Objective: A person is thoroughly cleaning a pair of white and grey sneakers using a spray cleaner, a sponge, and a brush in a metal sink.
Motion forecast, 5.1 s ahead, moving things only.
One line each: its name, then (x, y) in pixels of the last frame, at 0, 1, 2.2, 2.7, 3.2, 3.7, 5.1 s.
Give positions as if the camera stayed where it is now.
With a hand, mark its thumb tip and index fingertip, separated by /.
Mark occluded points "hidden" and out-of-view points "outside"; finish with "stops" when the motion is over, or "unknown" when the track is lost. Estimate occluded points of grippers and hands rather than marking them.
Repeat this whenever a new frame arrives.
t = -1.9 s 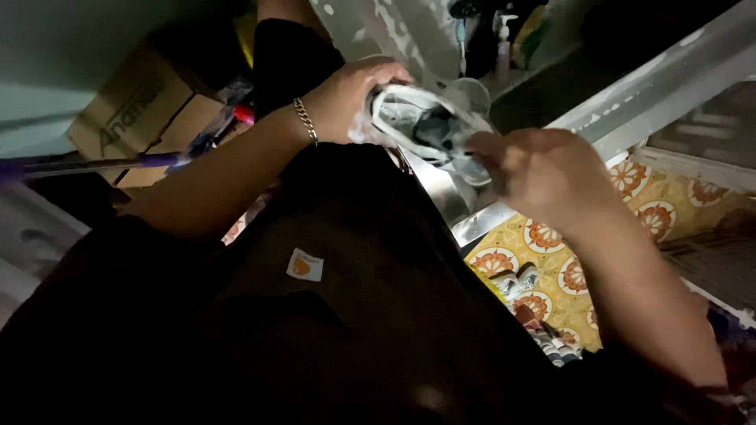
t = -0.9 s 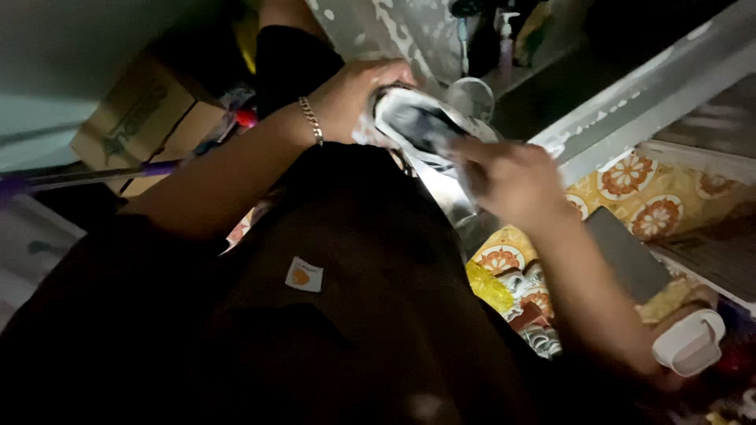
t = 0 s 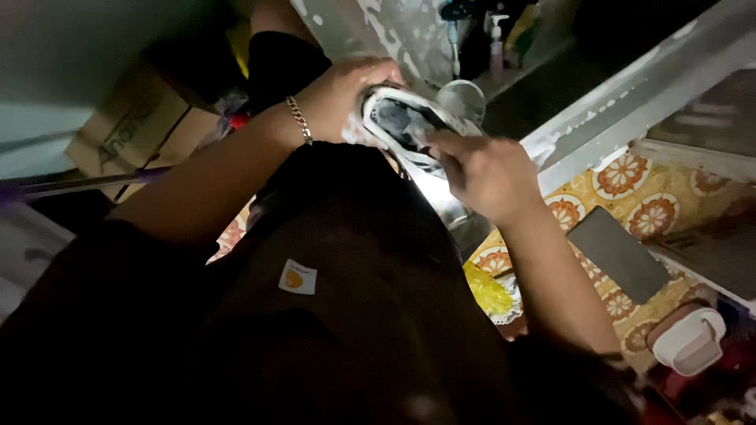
black scrub brush: (428, 135) (470, 150) (469, 155) (425, 134) (482, 161) (429, 136) (425, 135)
right hand: (445, 159)/(425, 141) (499, 168)/(486, 154) (494, 182)/(478, 160) (447, 159)/(426, 133) (514, 183)/(495, 165) (450, 162)/(445, 155) (438, 154)/(423, 134)

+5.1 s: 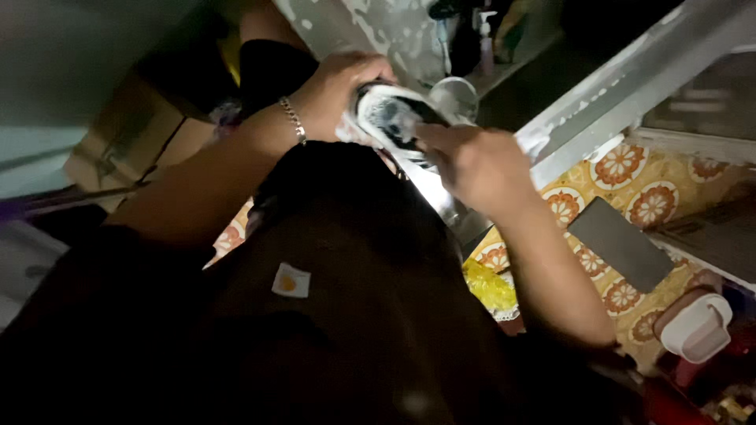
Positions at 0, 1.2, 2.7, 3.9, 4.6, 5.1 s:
white sneaker with black stripes: (411, 128) (438, 142) (450, 141) (457, 129) (480, 129) (471, 128)
black scrub brush: (419, 130) (509, 114) (547, 103) (565, 84) (475, 154) (485, 155)
left hand: (388, 151)/(390, 90) (382, 135)/(387, 129) (437, 127)/(402, 125) (386, 125)/(404, 110) (442, 136)/(456, 116) (432, 148)/(456, 121)
right hand: (434, 148)/(417, 129) (471, 161)/(518, 121) (480, 155)/(545, 126) (510, 117)/(589, 79) (487, 186)/(484, 172) (487, 181)/(476, 179)

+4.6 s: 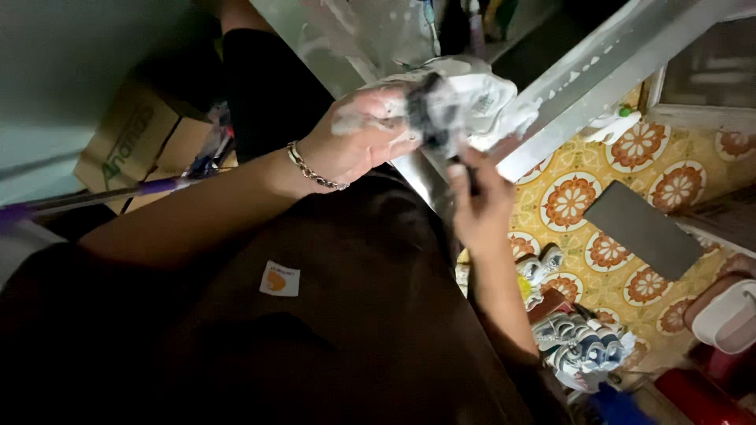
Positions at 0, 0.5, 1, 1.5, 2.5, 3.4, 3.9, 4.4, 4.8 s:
white sneaker with black stripes: (446, 104) (436, 104) (435, 100) (430, 101) (421, 100) stops
black scrub brush: (446, 132) (457, 133) (430, 156) (414, 163) (454, 142) (446, 148) (453, 136) (416, 158) (437, 137)
left hand: (405, 114)/(422, 92) (396, 127)/(421, 98) (386, 138)/(412, 107) (382, 132)/(413, 107) (379, 140)/(425, 92) (374, 137)/(407, 95) (370, 143)/(405, 100) (347, 146)/(386, 108) (359, 147)/(389, 113)
right hand: (461, 164)/(457, 150) (461, 159)/(450, 159) (440, 169)/(435, 173) (438, 175)/(428, 183) (459, 178)/(450, 183) (455, 173)/(448, 173) (452, 166)/(444, 176) (428, 173)/(423, 176) (443, 158)/(434, 159)

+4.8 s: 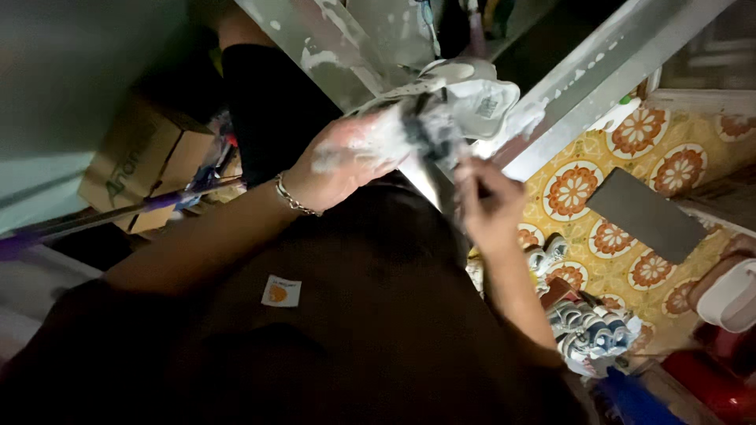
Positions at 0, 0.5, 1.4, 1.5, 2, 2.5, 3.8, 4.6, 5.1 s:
white sneaker with black stripes: (431, 109) (427, 109) (430, 104) (435, 104) (429, 101) (423, 107) (433, 109) (423, 123) (434, 117)
black scrub brush: (449, 146) (448, 144) (454, 139) (422, 165) (449, 143) (455, 138) (404, 174) (522, 106) (537, 108)
left hand: (373, 162)/(402, 127) (373, 159)/(402, 113) (371, 167)/(400, 121) (367, 168)/(399, 116) (375, 176)/(406, 112) (377, 166)/(400, 117) (372, 167)/(393, 120) (357, 122)/(350, 90) (386, 135)/(402, 120)
right hand: (455, 167)/(446, 168) (453, 176)/(446, 180) (460, 166)/(453, 168) (442, 178)/(437, 183) (454, 168)/(448, 167) (461, 168)/(451, 178) (431, 187)/(427, 189) (463, 134)/(489, 123) (469, 130)/(490, 116)

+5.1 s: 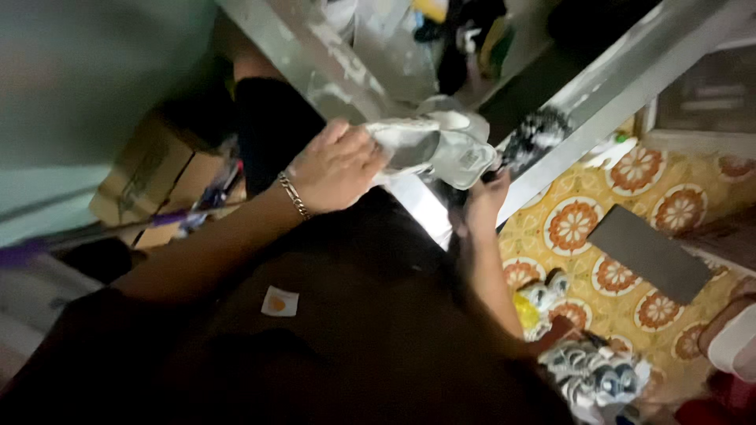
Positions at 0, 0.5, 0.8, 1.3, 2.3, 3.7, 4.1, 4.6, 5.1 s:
white sneaker with black stripes: (425, 148) (486, 38) outside outside outside outside outside outside outside
black scrub brush: (526, 144) (546, 38) outside outside outside outside outside outside outside
left hand: (380, 163)/(396, 150) (440, 56)/(451, 30) outside outside outside outside outside outside outside
right hand: (462, 162)/(482, 150) (460, 36)/(494, 41) outside outside outside outside outside outside outside

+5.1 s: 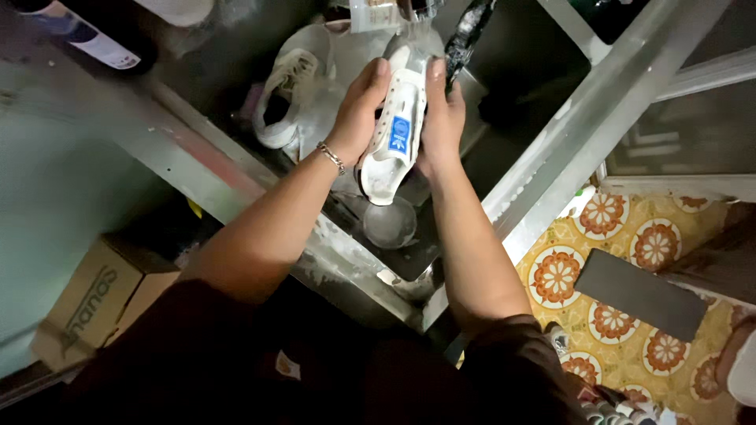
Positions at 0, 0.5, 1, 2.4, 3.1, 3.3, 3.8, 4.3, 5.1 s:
white sneaker with black stripes: (402, 116) (406, 110) (411, 100) (413, 97) (406, 101) (402, 103) (399, 103) (403, 97) (432, 66)
black scrub brush: (464, 41) (467, 40) (480, 46) (477, 43) (474, 43) (468, 46) (463, 46) (471, 44) (534, 48)
left hand: (385, 64)/(402, 79) (384, 67)/(402, 58) (418, 102)/(412, 60) (410, 141)/(397, 35) (423, 60)/(414, 61) (413, 65)/(401, 69) (413, 80)/(398, 26) (402, 95)/(408, 35) (396, 88)/(399, 77)
right hand: (439, 67)/(435, 73) (406, 82)/(426, 65) (423, 66)/(454, 63) (436, 88)/(446, 78) (434, 78)/(433, 71) (410, 82)/(434, 59) (423, 74)/(442, 61) (430, 68)/(444, 54) (465, 67)/(506, 73)

